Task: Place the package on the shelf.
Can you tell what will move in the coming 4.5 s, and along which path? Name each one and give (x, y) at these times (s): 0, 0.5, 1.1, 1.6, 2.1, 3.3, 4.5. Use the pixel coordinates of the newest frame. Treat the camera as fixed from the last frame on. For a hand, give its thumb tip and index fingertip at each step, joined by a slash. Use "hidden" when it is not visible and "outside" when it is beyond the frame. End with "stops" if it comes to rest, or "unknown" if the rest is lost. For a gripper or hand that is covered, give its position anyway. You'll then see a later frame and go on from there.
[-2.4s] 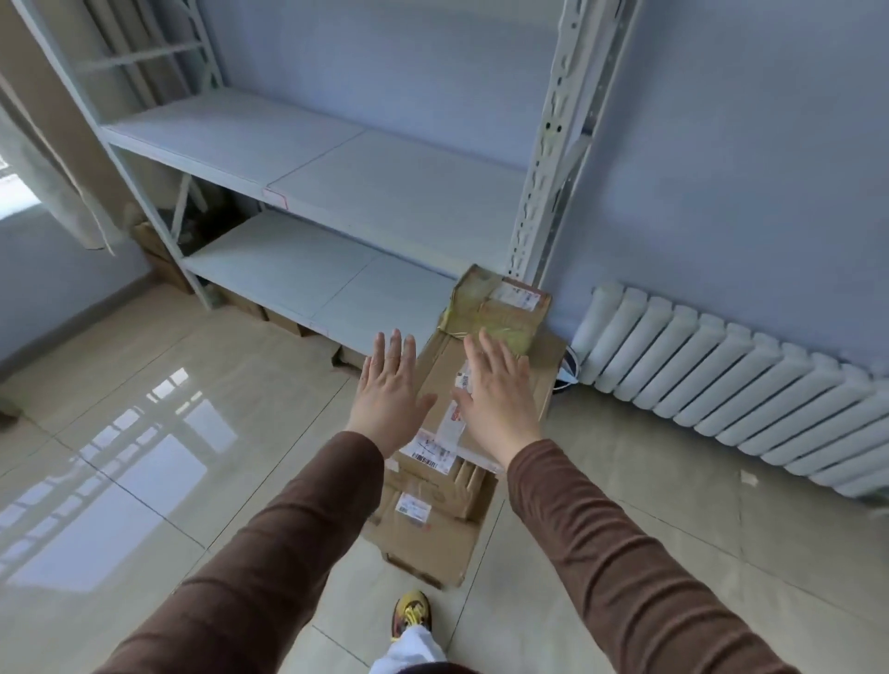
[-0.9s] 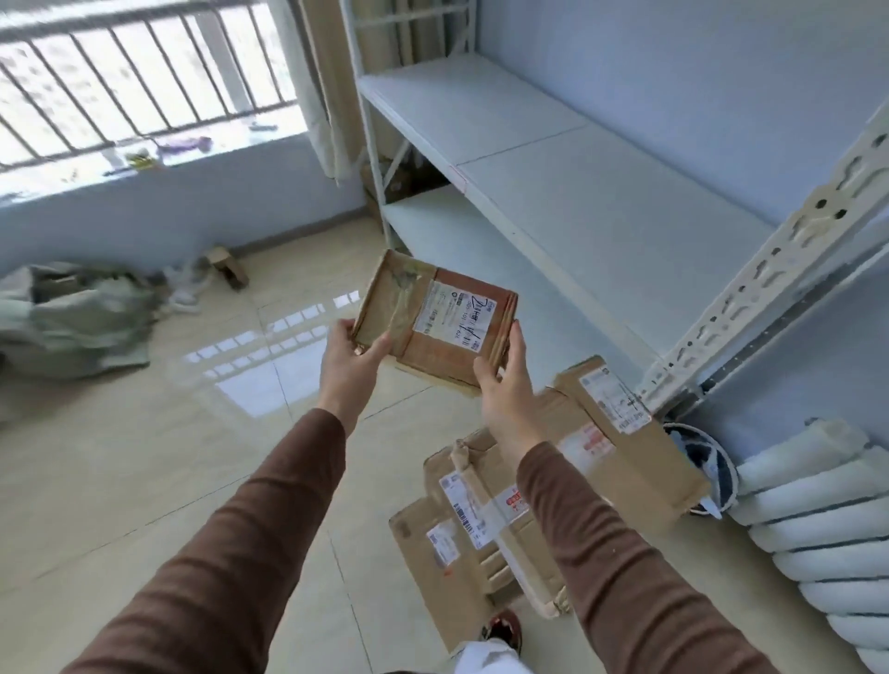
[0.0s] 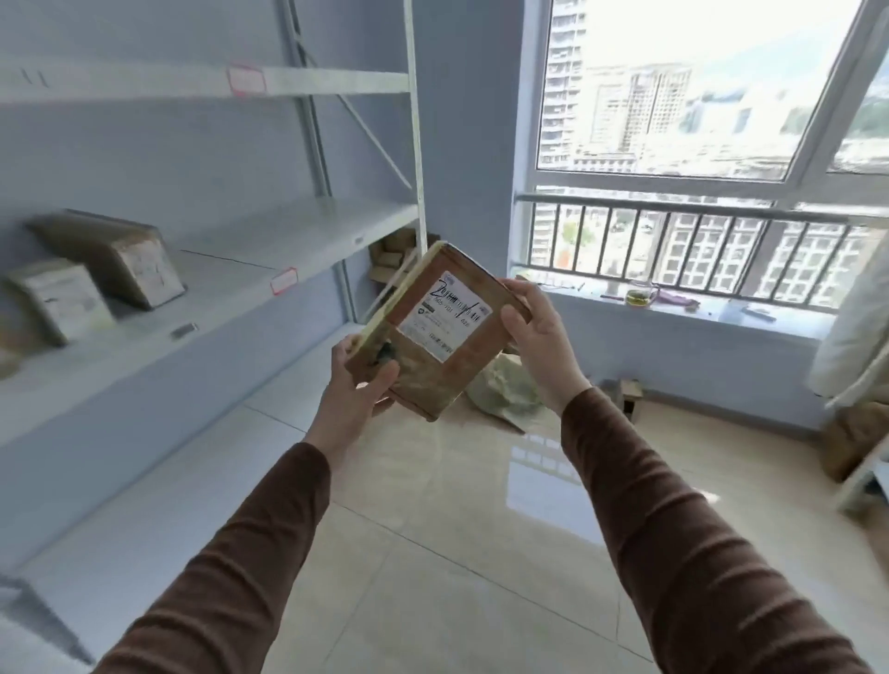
small brown box with yellowish tape: (433, 331) (289, 149) outside outside outside outside hidden
left hand: (397, 359)/(371, 336) (277, 207)/(235, 203) outside outside outside outside (555, 319)/(553, 252)
right hand: (498, 309)/(492, 287) (311, 199)/(313, 175) outside outside outside outside (580, 327)/(630, 275)

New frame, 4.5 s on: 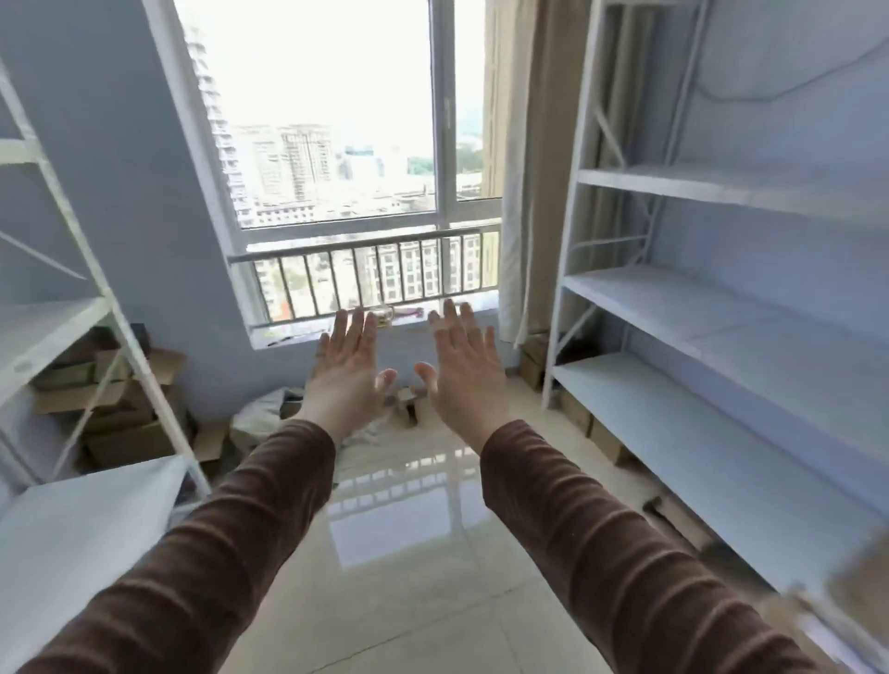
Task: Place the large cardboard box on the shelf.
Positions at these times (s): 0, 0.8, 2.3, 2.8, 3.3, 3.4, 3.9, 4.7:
large cardboard box with red-and-white tape: hidden outside (823, 523) (502, 458) (258, 379) (215, 349) outside outside
left hand: (390, 362)/(364, 307) outside (737, 532)/(707, 525) (464, 531)/(435, 524) (273, 465)/(253, 468) (239, 434)/(220, 443) outside outside
right hand: (418, 360)/(435, 307) outside outside (570, 431)/(563, 398) (299, 434)/(315, 407) (262, 407)/(277, 388) (31, 215)/(43, 211) outside

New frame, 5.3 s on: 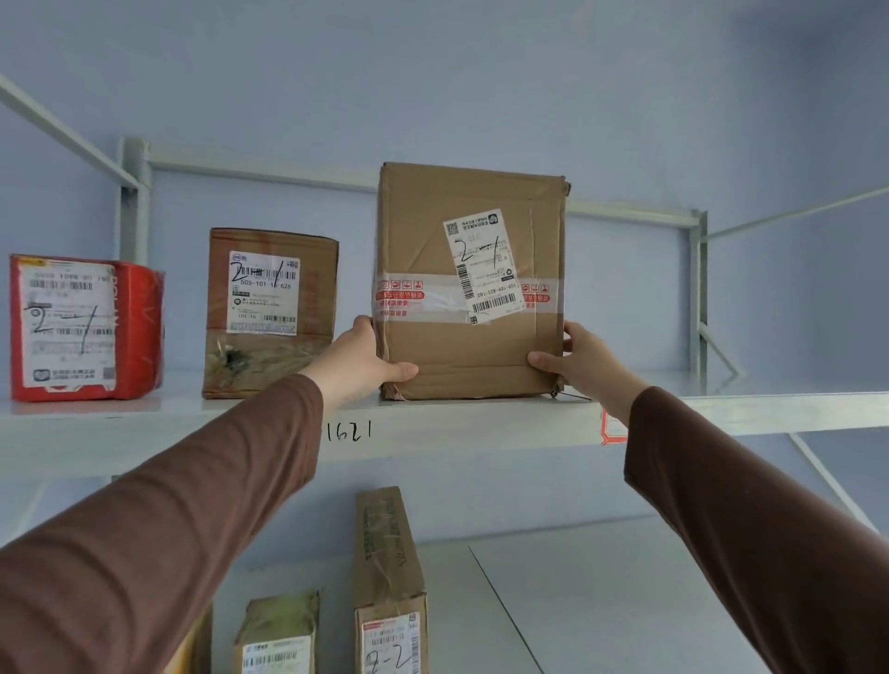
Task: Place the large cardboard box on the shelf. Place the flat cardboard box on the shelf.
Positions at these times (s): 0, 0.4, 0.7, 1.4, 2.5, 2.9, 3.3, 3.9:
large cardboard box with red-and-white tape: (469, 283) (454, 291) (453, 291) (434, 283) hidden hidden hidden hidden
left hand: (419, 369)/(377, 334) (406, 359)/(362, 340) (407, 356)/(359, 338) (475, 366)/(429, 287) unknown
right hand: (527, 356)/(544, 328) (511, 359)/(523, 343) (511, 361)/(525, 349) (570, 375)/(609, 327) unknown

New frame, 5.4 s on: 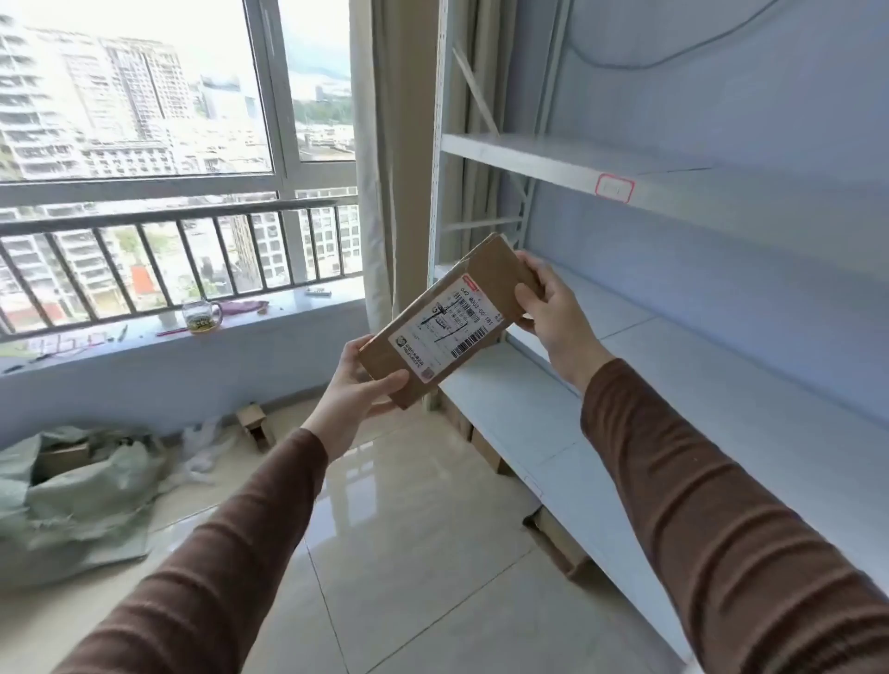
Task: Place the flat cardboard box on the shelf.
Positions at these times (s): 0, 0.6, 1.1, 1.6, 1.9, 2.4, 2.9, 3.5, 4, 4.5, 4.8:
narrow flat cardboard box with red-cornered label: (447, 320) (443, 141) (457, 83) (487, 90) (499, 93) (505, 95) (524, 98) stops
left hand: (407, 381)/(384, 343) (429, 205)/(415, 172) (442, 127)/(443, 112) (465, 125)/(472, 114) (479, 129)/(485, 116) (483, 125)/(491, 102) (501, 125)/(509, 102) (501, 125)/(506, 99) (490, 118)/(486, 87) (502, 162)/(507, 131) (518, 209)/(524, 174)
right hand: (518, 291)/(513, 261) (445, 140)/(460, 118) (450, 109)/(471, 91) (478, 119)/(492, 105) (489, 119)/(501, 105) (488, 123)/(511, 104) (506, 124)/(529, 104) (507, 125)/(529, 109) (500, 123)/(527, 103) (511, 161)/(531, 141) (529, 213)/(551, 191)

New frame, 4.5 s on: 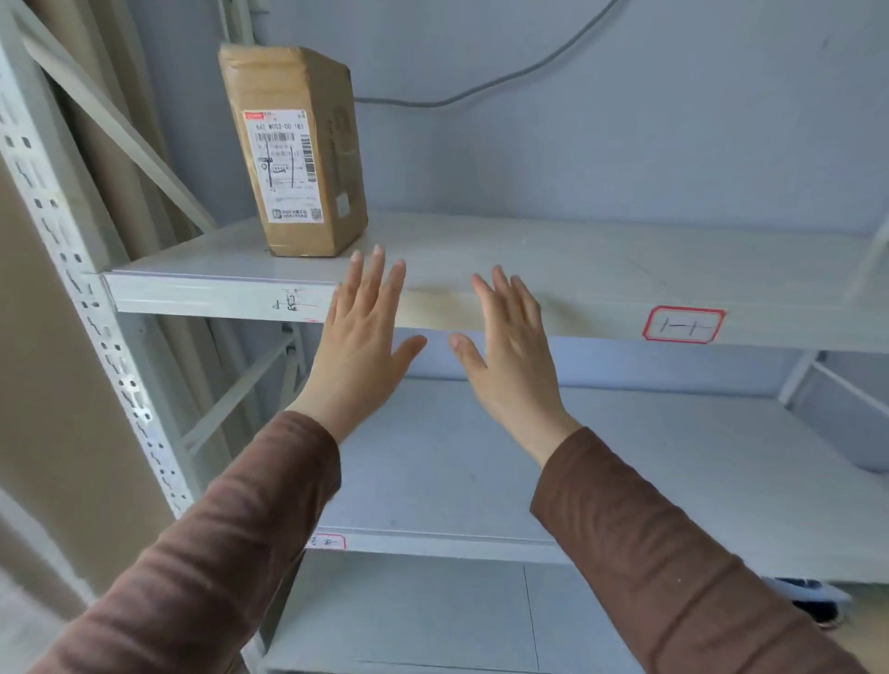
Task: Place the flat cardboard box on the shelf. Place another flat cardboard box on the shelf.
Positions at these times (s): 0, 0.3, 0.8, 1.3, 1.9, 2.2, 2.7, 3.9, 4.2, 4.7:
left hand: (418, 335)/(395, 264) (569, 442)/(548, 365) outside/(752, 597) outside outside outside outside outside outside outside
right hand: (457, 331)/(480, 279) (608, 442)/(623, 380) outside/(814, 592) outside outside outside outside outside outside outside

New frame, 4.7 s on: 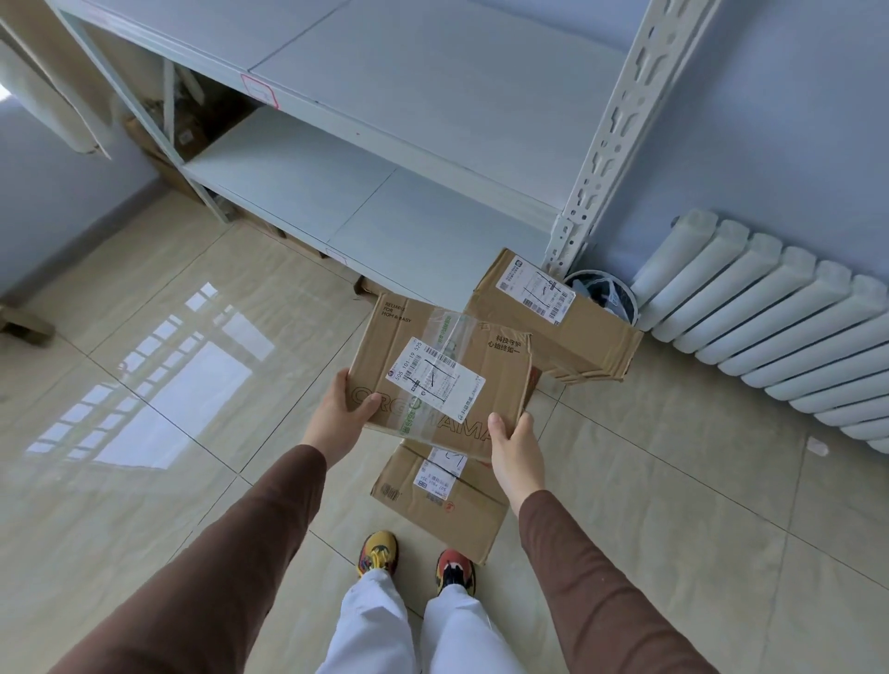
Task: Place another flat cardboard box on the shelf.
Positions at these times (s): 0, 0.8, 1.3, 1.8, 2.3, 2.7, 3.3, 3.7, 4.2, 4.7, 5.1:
printed cardboard box with green-lettered tape: (440, 377) outside outside outside outside outside outside outside outside stops
left hand: (379, 394)/(359, 374) outside outside outside outside outside outside outside outside outside outside
right hand: (495, 413)/(505, 427) outside/(36, 93) outside outside outside outside outside outside outside outside outside

